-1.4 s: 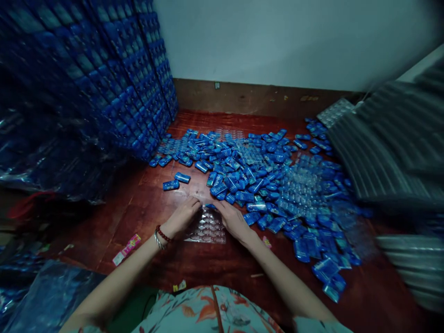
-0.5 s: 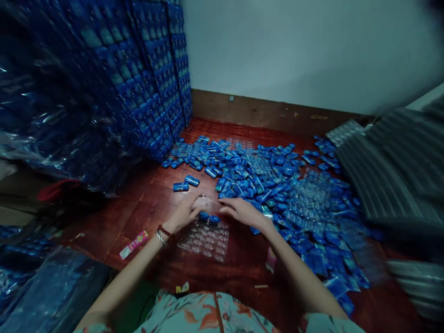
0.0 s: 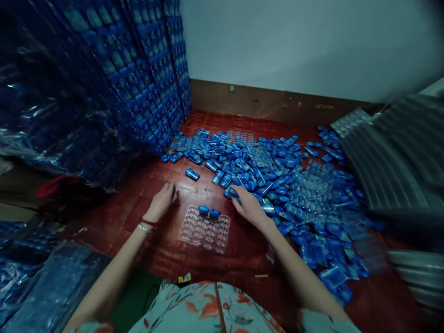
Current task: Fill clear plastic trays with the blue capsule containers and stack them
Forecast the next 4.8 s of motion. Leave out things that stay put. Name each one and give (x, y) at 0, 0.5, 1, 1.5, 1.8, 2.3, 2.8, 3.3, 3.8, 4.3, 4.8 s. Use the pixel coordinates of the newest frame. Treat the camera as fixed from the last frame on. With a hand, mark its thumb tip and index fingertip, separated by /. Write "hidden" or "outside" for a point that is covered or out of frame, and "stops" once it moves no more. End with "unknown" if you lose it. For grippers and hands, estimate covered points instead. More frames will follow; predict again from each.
clear plastic tray: (205, 228) (205, 228) (205, 228) (205, 228) (205, 228) (205, 228) (213, 232) (213, 227) stops
blue capsule container: (174, 189) (200, 217) (205, 214) (224, 216) stops
blue capsule container: (231, 192) (217, 213) (218, 214) (224, 217) stops
blue capsule container: (192, 174) (192, 174) (192, 174) (194, 173) (186, 185) (203, 224) (212, 222) (223, 217) stops
blue capsule container: hidden hidden hidden (226, 182) (235, 201) (218, 229) (221, 225) (225, 224) stops
blue capsule container: hidden hidden hidden hidden hidden hidden hidden hidden hidden (227, 177) (196, 200)
blue capsule container: hidden hidden hidden hidden hidden hidden hidden hidden (238, 188) (252, 217) (227, 230)
left hand: (176, 193)/(177, 187) (193, 222)/(203, 216) (202, 223)/(211, 219) (199, 174)/(191, 167) (183, 184)/(183, 182) (196, 231)/(204, 225) (208, 235)/(218, 231) unknown
right hand: (233, 198)/(227, 190) (223, 226)/(215, 219) (215, 224)/(209, 217) (225, 193)/(219, 188) (235, 204)/(228, 199) (226, 235)/(216, 229) (223, 232)/(217, 224) (245, 217)/(237, 209) (232, 195)/(232, 187) (254, 226)/(251, 216) (235, 240)/(223, 231)

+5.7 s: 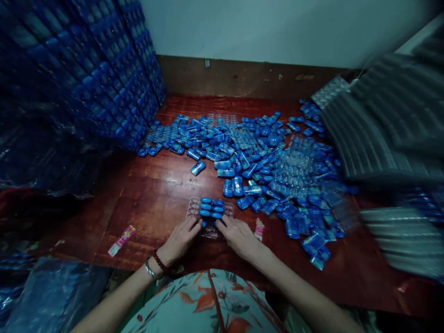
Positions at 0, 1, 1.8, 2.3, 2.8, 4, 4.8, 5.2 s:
blue capsule container: hidden hidden hidden (209, 174) (199, 223) (204, 224) stops
blue capsule container: hidden hidden (237, 186) (242, 228) (217, 224) stops
blue capsule container: (198, 168) (198, 168) (198, 168) (198, 168) (198, 168) (198, 168) (180, 190) (183, 233)
blue capsule container: hidden hidden hidden (244, 212) (244, 212) (244, 212) (249, 226) (253, 228)
left hand: (199, 228)/(205, 224) (204, 224)/(211, 219) (228, 191)/(228, 183) (208, 181)/(210, 169) (193, 229)/(199, 221) (195, 215)/(202, 205) (184, 187)/(179, 184) (180, 233)/(180, 226)
right hand: (224, 227)/(216, 226) (218, 226)/(214, 224) (234, 190)/(239, 187) (239, 231)/(241, 225) (228, 231)/(217, 223) (242, 228)/(232, 214) (254, 224)/(252, 220) (254, 220)/(253, 217)

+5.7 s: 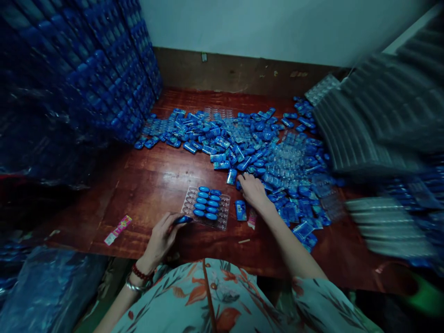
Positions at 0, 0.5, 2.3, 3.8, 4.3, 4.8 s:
blue capsule container: (184, 220) (193, 219) (201, 220) stops
blue capsule container: (241, 211) (241, 211) (235, 192) (223, 198) stops
blue capsule container: (239, 182) (217, 222) (213, 220) stops
blue capsule container: hidden (222, 165) hidden (189, 191) stops
blue capsule container: hidden hidden hidden (216, 168) (175, 167) (183, 199)
blue capsule container: hidden hidden hidden (234, 174) (236, 175) (248, 205)
right hand: (245, 186)/(239, 179) (225, 232)/(222, 226) (240, 195)/(241, 190) (235, 179)/(236, 165) (236, 185)/(233, 175) (254, 205)/(254, 199)

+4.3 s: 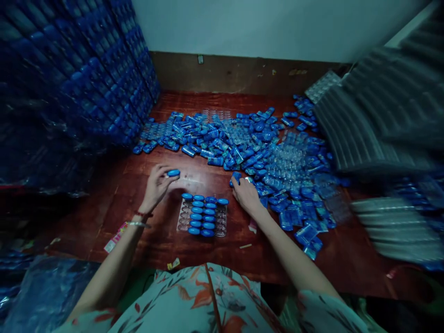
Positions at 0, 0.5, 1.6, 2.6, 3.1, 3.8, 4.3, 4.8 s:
blue capsule container: (173, 173) (180, 205) (186, 203) (193, 209) stops
blue capsule container: (235, 179) (248, 209) (231, 218) stops
blue capsule container: hidden hidden hidden hidden hidden hidden (200, 182) (165, 210)
blue capsule container: hidden hidden hidden hidden hidden (233, 188) (244, 186) (242, 228)
left hand: (178, 176)/(178, 171) (176, 208)/(183, 202) (178, 211)/(190, 200) (228, 168)/(232, 153) (208, 174)/(209, 163) (180, 185)/(184, 184) (198, 183)/(202, 177) (167, 208)/(165, 203)
right hand: (236, 189)/(232, 178) (254, 210)/(254, 203) (236, 209)/(236, 195) (244, 178)/(248, 162) (244, 150)/(244, 140) (236, 190)/(233, 184) (240, 189)/(242, 183) (248, 235)/(246, 227)

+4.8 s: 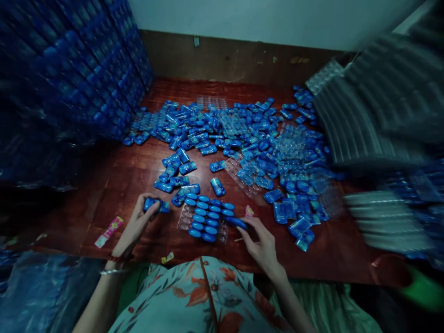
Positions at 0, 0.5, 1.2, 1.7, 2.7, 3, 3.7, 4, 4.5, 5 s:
blue capsule container: (157, 204) (184, 211) (186, 208) (182, 211) stops
blue capsule container: (237, 222) (225, 220) (219, 216) stops
blue capsule container: (178, 199) (178, 199) (178, 199) (167, 199) (183, 221) (182, 221) stops
blue capsule container: (217, 187) (217, 187) (217, 187) (231, 184) (221, 224) (216, 223) stops
blue capsule container: (191, 189) (191, 189) (191, 189) (191, 189) (191, 189) (191, 189) (152, 202) (165, 230) (181, 228) (178, 226)
blue capsule container: hidden hidden hidden hidden hidden hidden (236, 189) (231, 234) (221, 233) (220, 227)
left hand: (159, 203)/(158, 198) (176, 217)/(184, 208) (179, 215)/(188, 204) (168, 202)/(168, 199) (180, 231)/(187, 230) (171, 222)/(180, 214) (155, 204)/(157, 195) (165, 232)/(164, 227) (176, 234)/(187, 224) (158, 193)/(159, 181)
right hand: (242, 229)/(241, 221) (238, 223)/(224, 217) (231, 207)/(223, 200) (232, 187)/(233, 184) (224, 228)/(218, 225) (217, 206)/(214, 201) (239, 192)/(236, 186) (243, 241)/(237, 232) (226, 240)/(218, 238) (217, 214)/(208, 206)

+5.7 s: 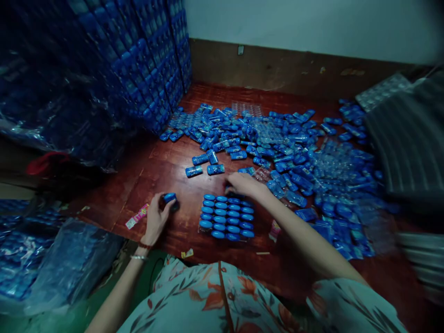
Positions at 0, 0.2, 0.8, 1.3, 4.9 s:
blue capsule container: (170, 199) (173, 214) (197, 234) (204, 230) hidden
blue capsule container: (194, 171) (191, 172) (250, 220) (244, 243) hidden
left hand: (174, 198)/(170, 194) (175, 216)/(172, 210) (191, 238)/(195, 230) (198, 237)/(205, 235) (158, 184)/(162, 179)
right hand: (225, 187)/(225, 183) (199, 175)/(194, 172) (251, 215)/(248, 206) (252, 250)/(241, 242) unknown

